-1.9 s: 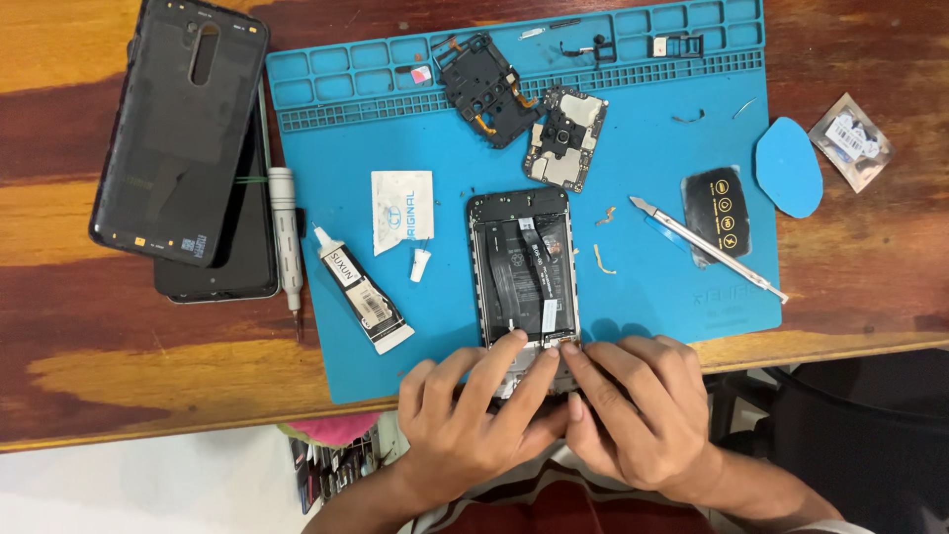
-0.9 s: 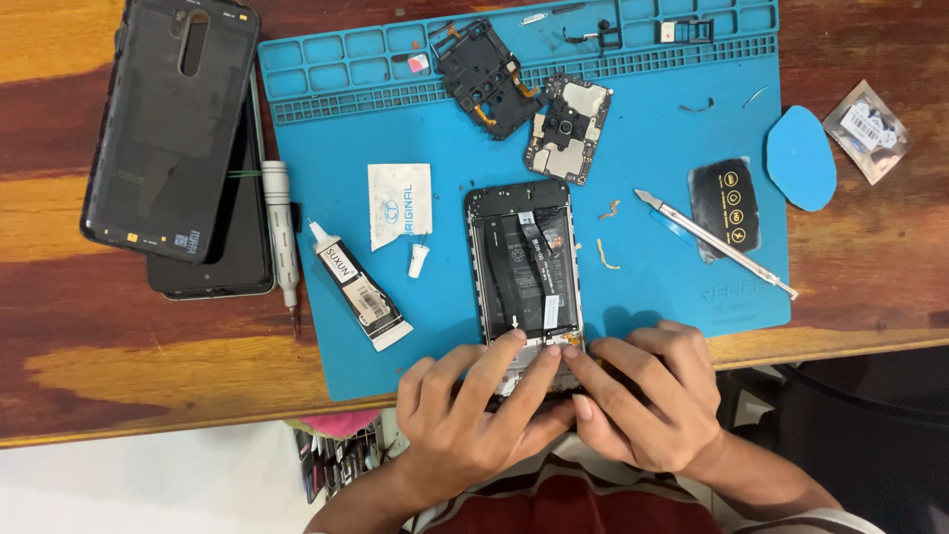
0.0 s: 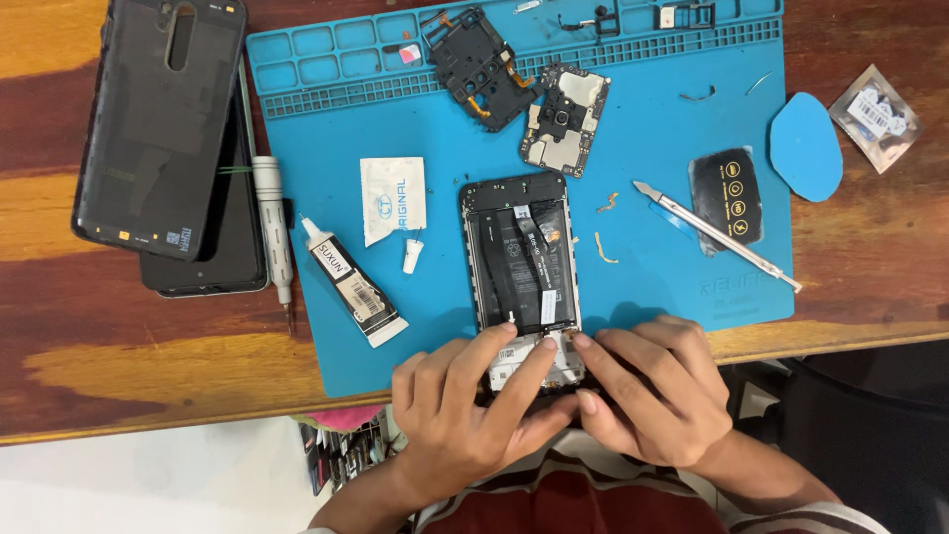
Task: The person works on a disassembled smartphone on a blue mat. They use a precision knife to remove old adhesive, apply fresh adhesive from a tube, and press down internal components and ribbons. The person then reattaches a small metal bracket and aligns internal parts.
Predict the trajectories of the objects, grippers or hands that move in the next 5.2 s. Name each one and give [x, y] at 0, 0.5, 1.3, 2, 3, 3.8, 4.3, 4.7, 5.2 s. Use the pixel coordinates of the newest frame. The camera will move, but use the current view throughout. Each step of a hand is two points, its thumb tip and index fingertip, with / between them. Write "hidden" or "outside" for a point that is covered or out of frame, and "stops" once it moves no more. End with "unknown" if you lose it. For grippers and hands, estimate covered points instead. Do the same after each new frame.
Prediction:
left hand: [578, 392]/[545, 340] [580, 385]/[564, 333] [578, 391]/[562, 342] [593, 392]/[576, 338] [584, 386]/[565, 332] [556, 374]/[536, 320] [561, 385]/[532, 326] [561, 379]/[533, 323] [562, 377]/[535, 322]
right hand: [579, 377]/[587, 337] [573, 378]/[587, 335] [572, 388]/[589, 339] [587, 391]/[607, 339] [594, 374]/[596, 326] [563, 367]/[571, 325] [567, 368]/[566, 330] [561, 365]/[569, 329] [559, 366]/[568, 332]

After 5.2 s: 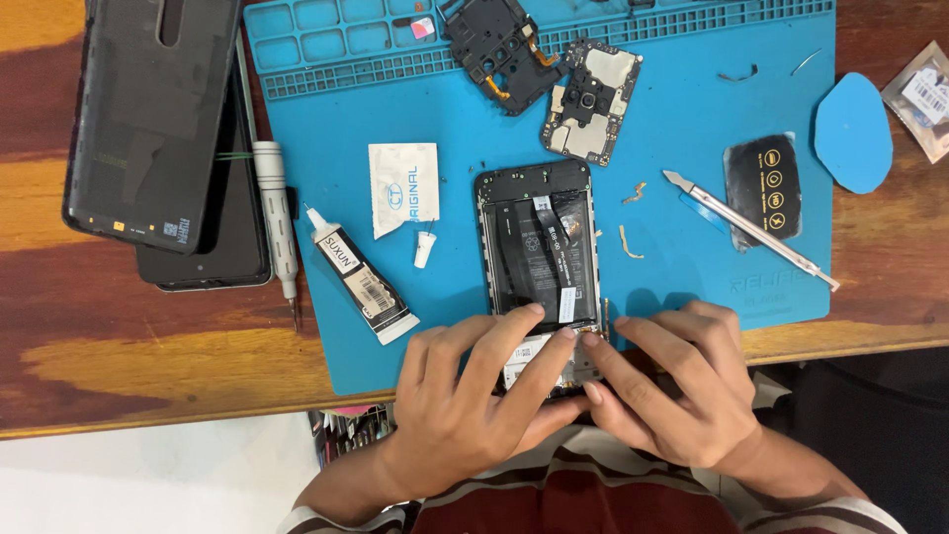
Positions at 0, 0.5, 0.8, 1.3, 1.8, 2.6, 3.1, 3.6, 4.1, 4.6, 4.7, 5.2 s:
left hand: [586, 386]/[560, 328] [569, 383]/[564, 323] [579, 392]/[562, 328] [607, 396]/[593, 343] [617, 400]/[602, 343] [622, 399]/[609, 337] [616, 401]/[577, 343] [601, 397]/[567, 342] [607, 401]/[586, 343] [612, 400]/[607, 338] [614, 399]/[605, 337] [669, 425]/[604, 339]
right hand: [583, 372]/[594, 337] [551, 399]/[603, 334] [569, 400]/[606, 336] [715, 344]/[742, 298] [661, 378]/[671, 339] [664, 381]/[672, 334] [645, 389]/[635, 344] [610, 380]/[607, 335] [651, 389]/[642, 363] [661, 376]/[659, 348] [661, 368]/[665, 337] [663, 369]/[668, 337]

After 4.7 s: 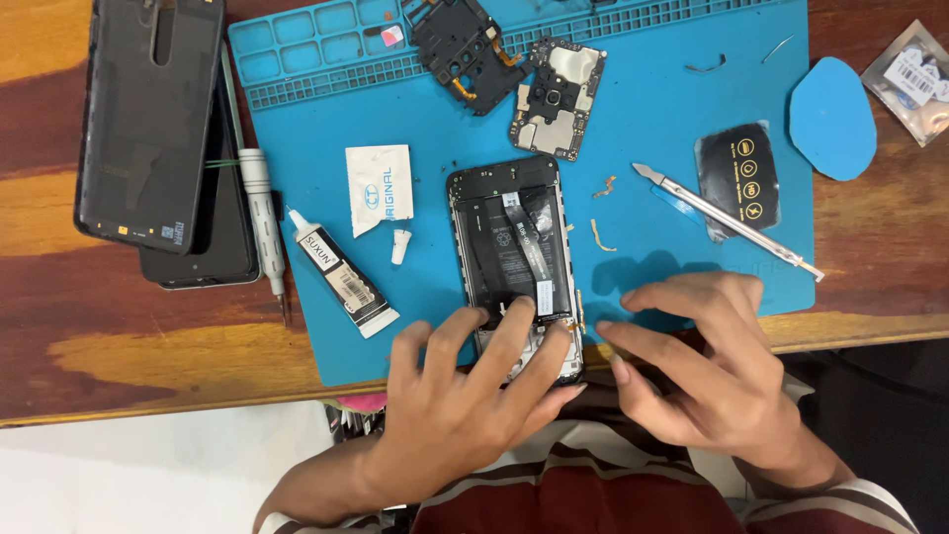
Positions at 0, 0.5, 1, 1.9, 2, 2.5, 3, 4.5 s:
left hand: [571, 387]/[556, 326] [619, 412]/[556, 328] [620, 407]/[557, 324] [614, 408]/[559, 327] [613, 411]/[561, 328] [604, 416]/[548, 342] [603, 399]/[555, 332] [564, 403]/[550, 304]
right hand: [613, 357]/[613, 325] [615, 357]/[615, 325] [614, 359]/[619, 326] [614, 357]/[617, 325] [616, 356]/[619, 325] [615, 354]/[618, 322] [610, 357]/[613, 325] [577, 382]/[566, 335]

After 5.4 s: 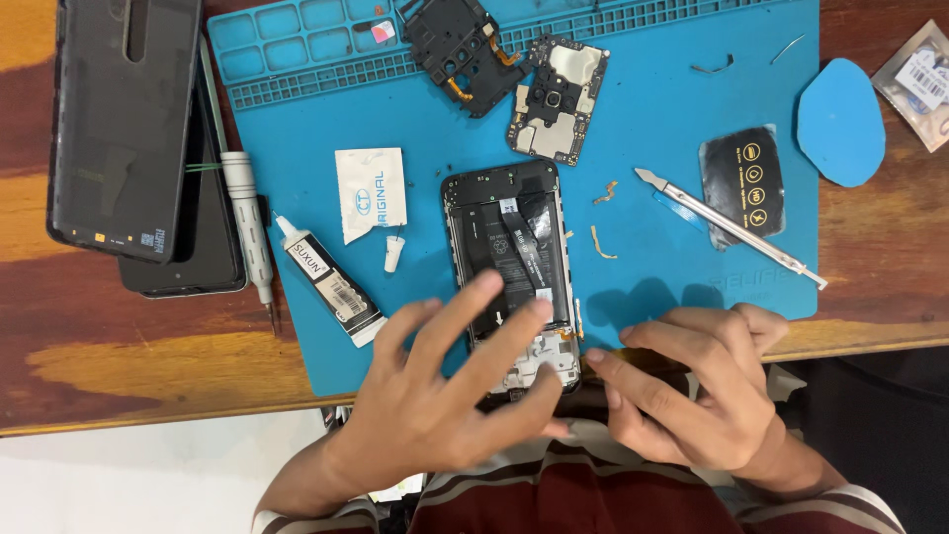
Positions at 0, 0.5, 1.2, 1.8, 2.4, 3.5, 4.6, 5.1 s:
left hand: [575, 429]/[538, 371] [571, 420]/[541, 353] [563, 407]/[533, 342] [554, 409]/[522, 360] [590, 410]/[564, 343] [583, 397]/[554, 356] [576, 417]/[580, 368] [582, 411]/[580, 372]
right hand: [611, 381]/[599, 353] [619, 388]/[619, 365] [576, 385]/[559, 339] [608, 390]/[590, 346] [624, 381]/[616, 337] [617, 390]/[613, 339] [624, 408]/[624, 357] [622, 405]/[621, 353]

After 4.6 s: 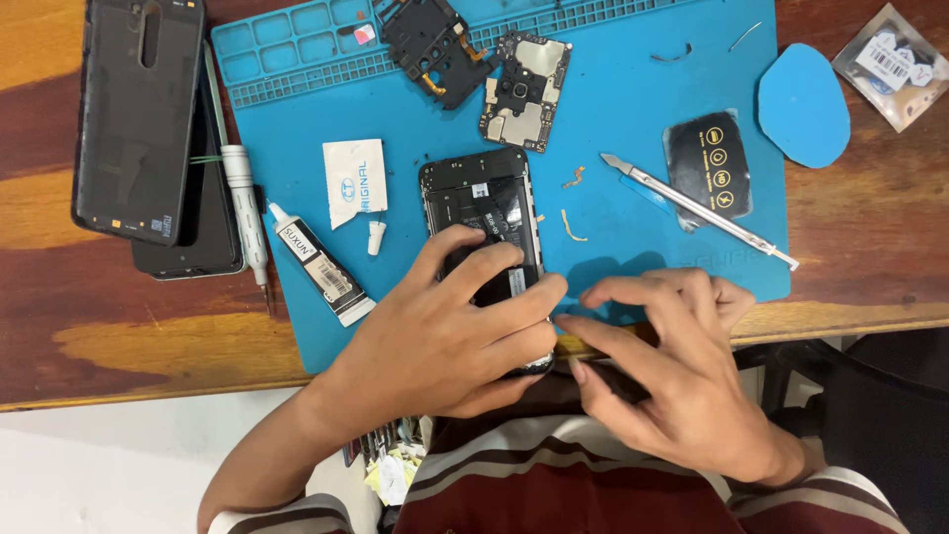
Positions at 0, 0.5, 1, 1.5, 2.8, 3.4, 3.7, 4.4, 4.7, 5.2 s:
left hand: [531, 380]/[529, 330] [538, 375]/[531, 334] [540, 376]/[527, 331] [532, 377]/[522, 330] [537, 373]/[527, 335] [541, 375]/[531, 336] [541, 373]/[531, 335] [542, 380]/[535, 338] [544, 379]/[534, 341] [535, 362]/[513, 340]

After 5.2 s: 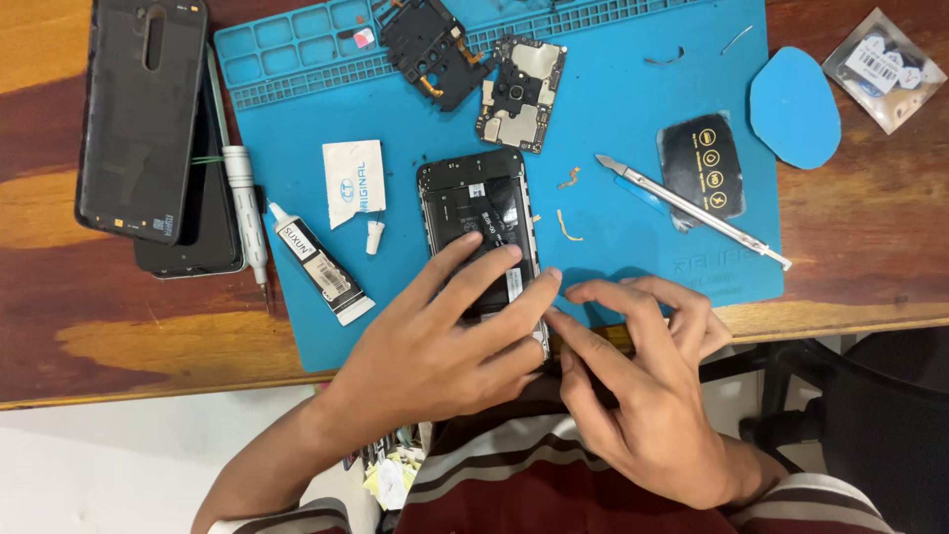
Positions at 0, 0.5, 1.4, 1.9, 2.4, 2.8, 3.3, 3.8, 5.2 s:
opened smartphone frame with battery: [483, 264] [483, 264] [483, 264] [483, 264] [483, 264] [483, 264] [483, 264] [483, 264] [580, 289]
left hand: [528, 359]/[506, 336] [498, 353]/[513, 323] [490, 355]/[513, 319] [491, 353]/[511, 315] [502, 348]/[509, 326] [515, 359]/[515, 319] [513, 375]/[513, 320] [477, 464]/[471, 384] [473, 514]/[375, 372]
right hand: [567, 362]/[553, 313] [558, 367]/[544, 313] [555, 366]/[539, 316] [558, 361]/[539, 315] [557, 361]/[537, 315] [556, 364]/[536, 314] [558, 369]/[547, 312] [476, 424]/[549, 305] [613, 451]/[583, 315]

